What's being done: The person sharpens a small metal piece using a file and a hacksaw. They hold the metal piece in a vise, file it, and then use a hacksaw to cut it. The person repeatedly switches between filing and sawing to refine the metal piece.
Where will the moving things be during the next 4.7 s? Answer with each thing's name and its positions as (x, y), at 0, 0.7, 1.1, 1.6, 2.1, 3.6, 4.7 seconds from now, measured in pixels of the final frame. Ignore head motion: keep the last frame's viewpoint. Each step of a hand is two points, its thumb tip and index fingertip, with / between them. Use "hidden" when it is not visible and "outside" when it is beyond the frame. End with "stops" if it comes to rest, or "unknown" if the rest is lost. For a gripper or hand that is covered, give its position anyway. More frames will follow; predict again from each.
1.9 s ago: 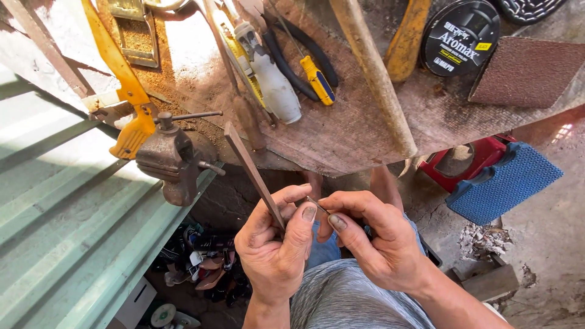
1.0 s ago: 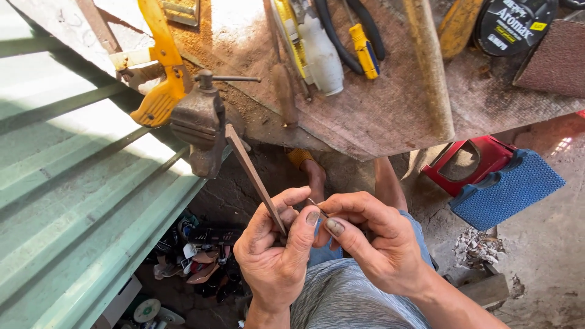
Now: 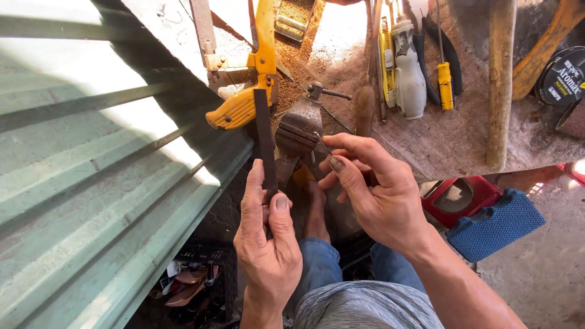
flat metal file: (266, 146) (313, 130) (301, 147) (313, 162) (308, 151) (300, 128) (308, 155)
small thin metal blade with wooden handle: (327, 151) (322, 149) (319, 149) hidden hidden (320, 139) hidden
left hand: (280, 203)/(256, 170) (317, 187)/(300, 159) (313, 198)/(297, 170) (323, 205)/(303, 178) (321, 204)/(302, 177) (315, 187)/(298, 163) (316, 197)/(302, 171)

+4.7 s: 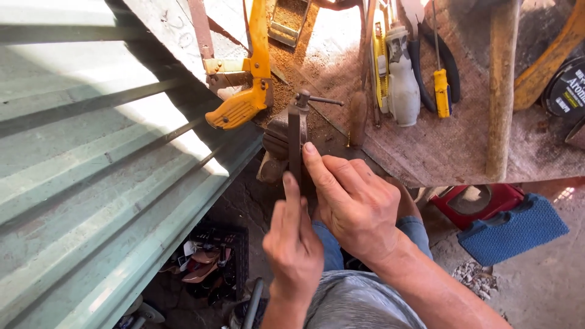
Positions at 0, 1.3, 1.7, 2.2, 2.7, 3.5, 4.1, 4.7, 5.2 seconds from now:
flat metal file: (294, 160) (296, 160) (289, 123) (287, 113) (261, 128) (298, 167) (262, 137) (292, 129) (295, 153)
left hand: (302, 199)/(286, 175) (304, 197)/(288, 174) (304, 190)/(285, 163) (296, 175)/(274, 150) (273, 192)/(255, 162) (300, 207)/(286, 181) (281, 193)/(264, 165) (293, 190)/(280, 162) (302, 202)/(283, 177)
right hand: (318, 167)/(305, 146) (320, 167)/(306, 144) (319, 168)/(305, 144) (319, 166)/(306, 145) (317, 167)/(305, 148) (322, 165)/(307, 147) (320, 170)/(304, 154) (310, 159)/(304, 160) (309, 160)/(303, 155)

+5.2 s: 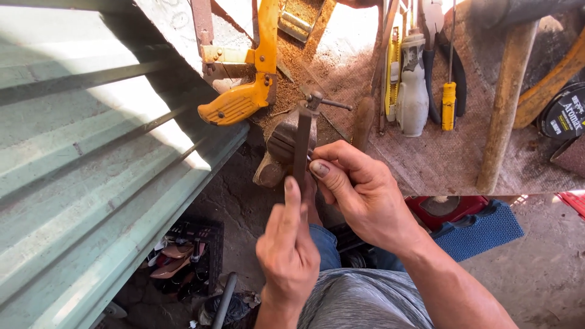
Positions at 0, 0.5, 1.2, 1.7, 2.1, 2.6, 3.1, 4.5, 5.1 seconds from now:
flat metal file: (301, 160) (293, 133) (301, 136) (298, 133) (300, 158) (272, 135) (300, 151) (301, 146) (292, 133)
left hand: (304, 211)/(287, 185) (302, 200)/(285, 172) (307, 197)/(291, 169) (305, 197)/(289, 167) (303, 204)/(291, 176) (285, 198)/(269, 167) (297, 210)/(285, 180) (310, 203)/(293, 174) (296, 197)/(279, 166)

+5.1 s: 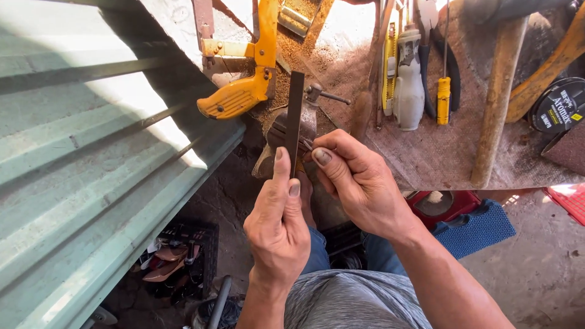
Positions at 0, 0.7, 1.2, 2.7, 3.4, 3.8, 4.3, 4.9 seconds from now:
flat metal file: (293, 126) (305, 130) (298, 116) (370, 242) (388, 250) (387, 241) (380, 243) (266, 194)
small thin metal blade with wooden handle: (310, 147) (312, 147) (307, 144) (447, 238) (481, 249) (466, 252) (448, 256) (344, 188)
left hand: (297, 189)/(281, 158) (308, 191)/(293, 164) (309, 186)/(290, 157) (406, 273)/(390, 253) (425, 279)/(411, 262) (421, 277)/(413, 259) (417, 282)/(408, 268) (290, 242)/(272, 203)
right hand: (319, 154)/(311, 158) (320, 160)/(314, 150) (320, 160)/(315, 147) (457, 217)/(434, 216) (497, 228)/(472, 203) (477, 231)/(462, 212) (451, 237)/(444, 223) (352, 197)/(345, 164)

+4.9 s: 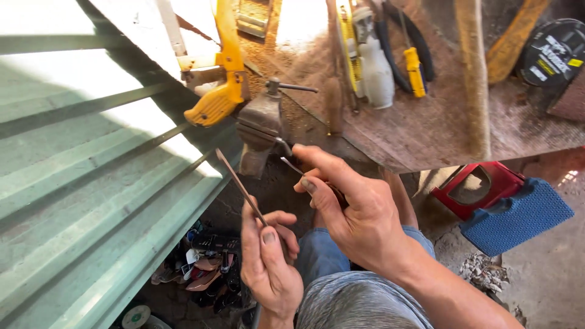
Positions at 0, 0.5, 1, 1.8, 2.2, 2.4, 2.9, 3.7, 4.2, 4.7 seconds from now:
flat metal file: (243, 190) (260, 126) (272, 138) (268, 127) (270, 136) (261, 118) (264, 119) (269, 125) (260, 115) (272, 149)
small thin metal blade with wooden handle: (303, 175) (282, 141) (277, 138) (277, 137) (278, 139) (274, 137) stops
left hand: (269, 233)/(252, 199) (267, 187)/(253, 156) (279, 189)/(263, 165) (280, 181)/(261, 154) (280, 186)/(263, 161) (278, 182)/(259, 157) (282, 179)/(261, 156) (280, 182)/(262, 159) (271, 171)/(251, 146) (283, 192)/(261, 171)
right hand: (312, 183)/(301, 151) (298, 158)/(285, 135) (297, 156)/(284, 133) (306, 154)/(281, 132) (307, 152)/(282, 132) (307, 152)/(282, 132) (300, 150)/(282, 130) (302, 150)/(279, 129) (297, 146)/(280, 127) (299, 152)/(279, 127)

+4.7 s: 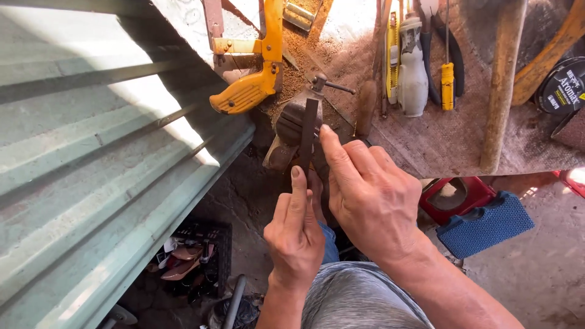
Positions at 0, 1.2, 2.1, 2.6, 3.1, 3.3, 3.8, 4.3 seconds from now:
flat metal file: (306, 147) (309, 154) (305, 111) (304, 108) (241, 128) (234, 176) (328, 213) (352, 216)
small thin metal blade with wooden handle: (318, 133) hidden (315, 130) (314, 128) (313, 131) (335, 179) (397, 243) (423, 258)
left hand: (312, 190)/(295, 169) (305, 193)/(297, 169) (312, 172)/(290, 149) (301, 172)/(289, 147) (261, 194)/(236, 167) (263, 233)/(252, 201) (378, 248)/(379, 230) (408, 257)/(404, 239)
right hand: (339, 153)/(323, 127) (339, 150)/(323, 125) (338, 150)/(321, 126) (339, 155)/(321, 126) (337, 155)/(321, 132) (346, 194)/(336, 180) (401, 254)/(398, 237) (429, 273)/(417, 255)

